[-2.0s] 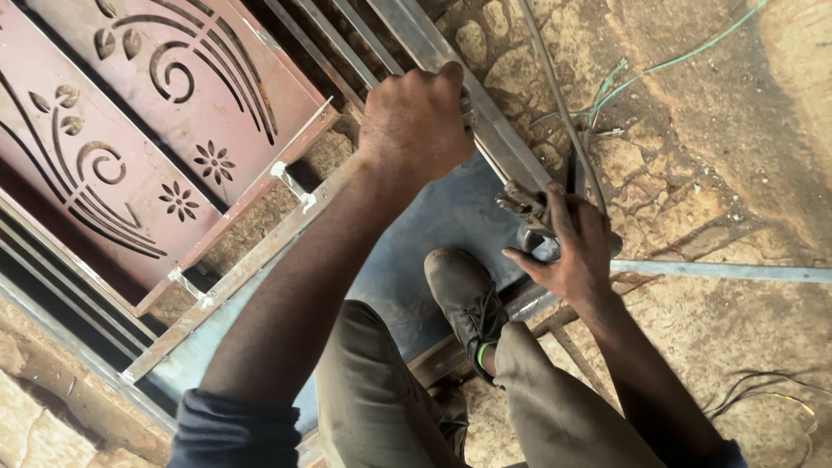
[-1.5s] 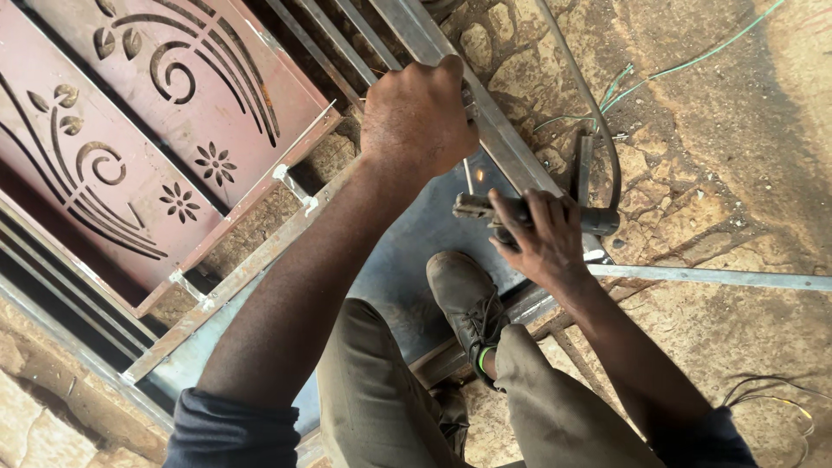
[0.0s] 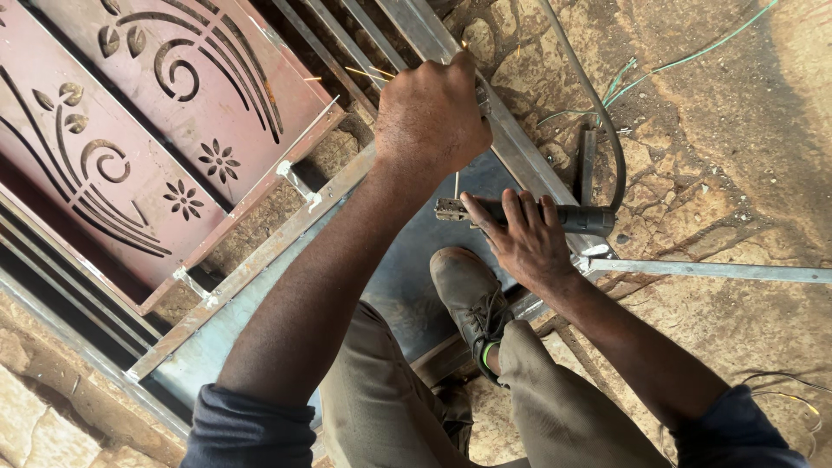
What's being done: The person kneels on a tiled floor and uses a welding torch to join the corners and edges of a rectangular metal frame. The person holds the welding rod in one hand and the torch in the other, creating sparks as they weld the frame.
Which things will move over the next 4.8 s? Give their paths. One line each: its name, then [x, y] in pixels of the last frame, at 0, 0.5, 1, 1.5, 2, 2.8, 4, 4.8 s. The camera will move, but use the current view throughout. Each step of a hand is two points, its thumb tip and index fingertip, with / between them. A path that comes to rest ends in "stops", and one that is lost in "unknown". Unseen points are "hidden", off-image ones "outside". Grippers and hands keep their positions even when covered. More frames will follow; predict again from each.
black welding electrode holder with rod and cable: [523, 214] [524, 209] [531, 201] [623, 258] [579, 268] [558, 269] [551, 262] [551, 251]
metal chisel-like bar: [481, 99] [479, 95] [472, 95] [462, 91] [440, 98] [503, 149] hidden [518, 161]
left hand: [463, 112]/[452, 75] [459, 113]/[453, 74] [461, 104]/[448, 80] [458, 103]/[438, 73] [427, 111]/[420, 77] [493, 161]/[483, 135] [516, 164]/[499, 149] [514, 175]/[497, 143]
right hand: [489, 237]/[466, 200] [488, 238]/[472, 186] [490, 237]/[489, 175] [574, 288]/[618, 226] [540, 289]/[581, 240] [526, 287]/[560, 241] [520, 275]/[526, 231] [519, 271]/[544, 216]

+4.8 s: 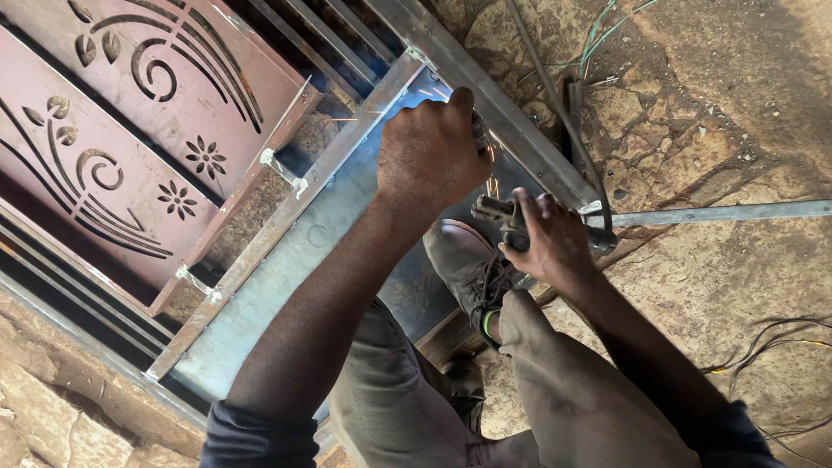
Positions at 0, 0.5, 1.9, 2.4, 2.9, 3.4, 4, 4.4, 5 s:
black welding electrode holder with rod and cable: [533, 224] [544, 209] [760, 278] [588, 288] [564, 293] [560, 278] [552, 276] [552, 276] [556, 282]
metal chisel-like bar: [478, 130] [482, 137] [457, 130] [460, 152] [498, 206] stops
left hand: [476, 144]/[456, 114] [476, 149]/[462, 117] [445, 135]/[443, 100] [452, 157]/[451, 131] [483, 213]/[482, 196] [496, 203]/[494, 185] [499, 203]/[505, 173] [496, 207]/[494, 184] [513, 208]/[509, 184]
right hand: [504, 247]/[523, 189] [511, 234]/[542, 167] [718, 290]/[774, 257] [559, 307]/[595, 264] [548, 316]/[571, 269] [533, 302]/[567, 252] [524, 295]/[558, 246] stops

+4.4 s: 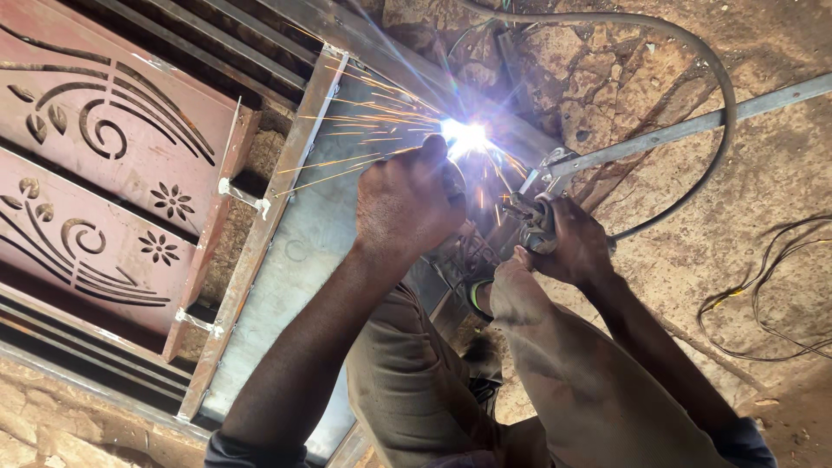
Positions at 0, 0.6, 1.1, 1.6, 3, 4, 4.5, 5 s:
black welding electrode holder with rod and cable: [546, 224] [550, 230] [552, 229] [549, 227] outside outside [596, 82] [601, 146]
metal chisel-like bar: [452, 175] [457, 175] [461, 174] [458, 177] [534, 128] [449, 164] [421, 193] [422, 192]
left hand: [448, 176]/[440, 152] [465, 173]/[455, 148] [454, 176]/[447, 152] [463, 176]/[444, 151] [527, 143]/[518, 113] [444, 170]/[437, 166] [417, 206]/[412, 203] [419, 203]/[417, 203]
right hand: [519, 254]/[546, 193] [522, 252]/[546, 194] [523, 253]/[544, 197] [524, 253]/[541, 194] outside outside [576, 116]/[579, 48] [585, 185]/[585, 129]

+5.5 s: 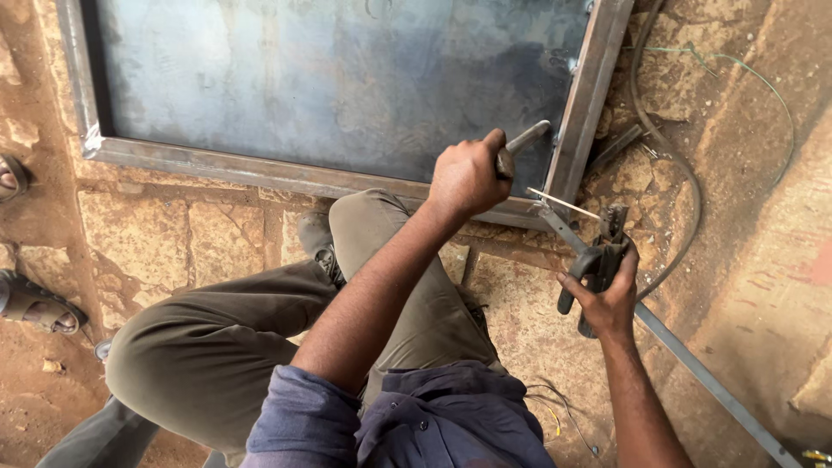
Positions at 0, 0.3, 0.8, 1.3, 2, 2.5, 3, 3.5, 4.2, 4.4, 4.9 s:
black welding electrode holder with rod and cable: [601, 268] [599, 268] [587, 266] [585, 270] [569, 253] [561, 249] [556, 245] [550, 243] [551, 241] [550, 240] [594, 248]
metal chisel-like bar: [517, 146] [495, 159] [485, 202] [496, 216] [491, 220] [484, 221] [486, 226] [486, 220] [486, 223] [489, 216] [480, 215]
left hand: [500, 152]/[498, 153] [475, 166]/[476, 155] [473, 210]/[473, 199] [484, 230]/[491, 194] [486, 249]/[493, 187] [475, 240]/[479, 210] [484, 239]/[490, 190] [485, 235]/[487, 187] [483, 232]/[489, 189] [491, 235]/[490, 190] [472, 232]/[466, 217]
right hand: [563, 275]/[608, 241] [558, 283]/[609, 237] [549, 285]/[612, 240] [546, 286]/[604, 240] [535, 269]/[576, 222] [535, 279]/[582, 215] [535, 279]/[577, 209] [533, 281]/[567, 209] [536, 283]/[566, 207] [535, 281]/[566, 208] [555, 272]/[615, 221]

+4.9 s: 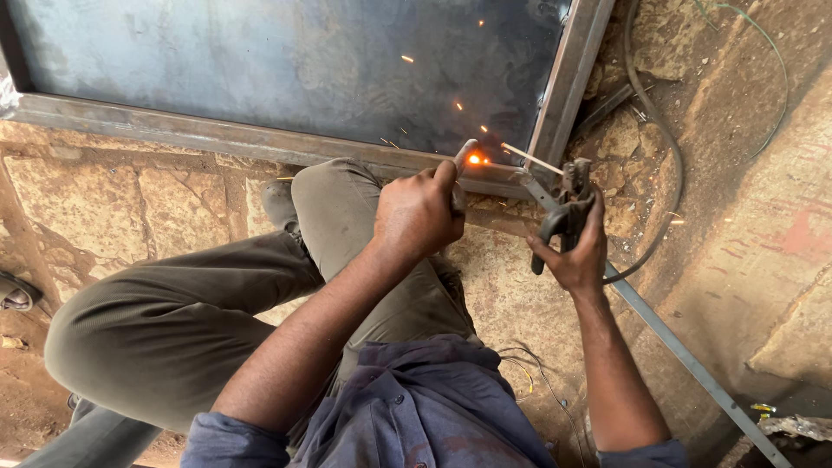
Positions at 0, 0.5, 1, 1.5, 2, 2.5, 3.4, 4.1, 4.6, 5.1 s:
black welding electrode holder with rod and cable: [572, 213] [556, 200] [493, 196] [482, 172] [475, 174] [471, 182] [469, 185] [504, 187] [512, 192] [489, 177]
metal chisel-like bar: [459, 174] [410, 151] [391, 158] [393, 148] [397, 143] [395, 141] [401, 141] [403, 139] [394, 137] [309, 122]
left hand: [449, 192]/[443, 176] [393, 174]/[386, 151] [385, 181]/[371, 166] [386, 147]/[376, 141] [386, 151]/[378, 139] [386, 148]/[375, 135] [396, 151]/[380, 139] [395, 148]/[381, 138] [387, 152]/[375, 137] [299, 128]/[291, 112]
right hand: [531, 237]/[595, 186] [520, 221]/[571, 165] [465, 230]/[511, 168] [461, 210]/[495, 136] [458, 215]/[486, 135] [461, 223]/[483, 141] [457, 224]/[481, 144] [472, 214]/[525, 156] [479, 211]/[529, 156] [458, 206]/[502, 142]

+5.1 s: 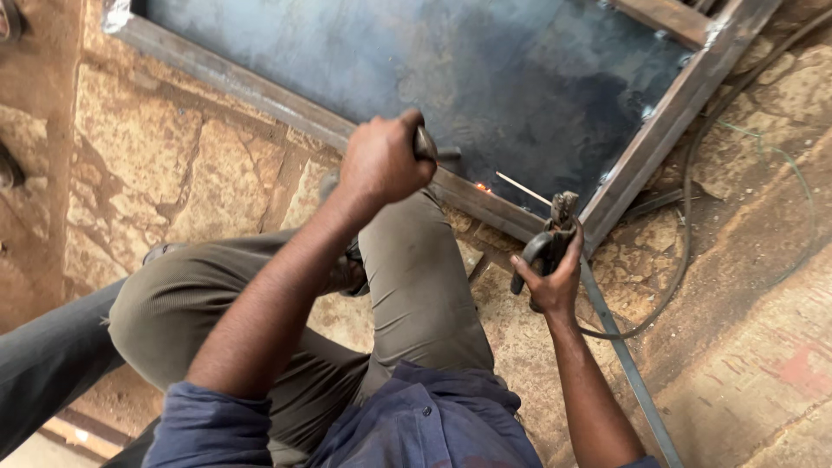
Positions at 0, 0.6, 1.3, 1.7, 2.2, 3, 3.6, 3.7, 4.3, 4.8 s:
black welding electrode holder with rod and cable: [553, 244] [494, 214] [478, 203] [482, 202] [482, 195] [475, 189] [481, 184] [530, 169] [525, 181] [456, 211]
metal chisel-like bar: [430, 148] [419, 148] [417, 141] [417, 140] [418, 140] [417, 142] [410, 136] [413, 140] [398, 129] [349, 111]
left hand: [420, 151]/[417, 133] [412, 153]/[401, 140] [407, 153]/[398, 136] [408, 154]/[398, 136] [412, 150]/[399, 136] [407, 148]/[400, 137] [411, 145]/[396, 135] [410, 145]/[393, 135] [396, 129]/[383, 119] [350, 117]/[332, 107]
right hand: [515, 260]/[575, 219] [466, 241]/[517, 187] [460, 233]/[490, 169] [464, 234]/[495, 168] [463, 233]/[497, 163] [465, 228]/[491, 158] [465, 218]/[497, 147] [497, 202]/[559, 131] [546, 179]/[553, 153] [423, 211]/[464, 192]

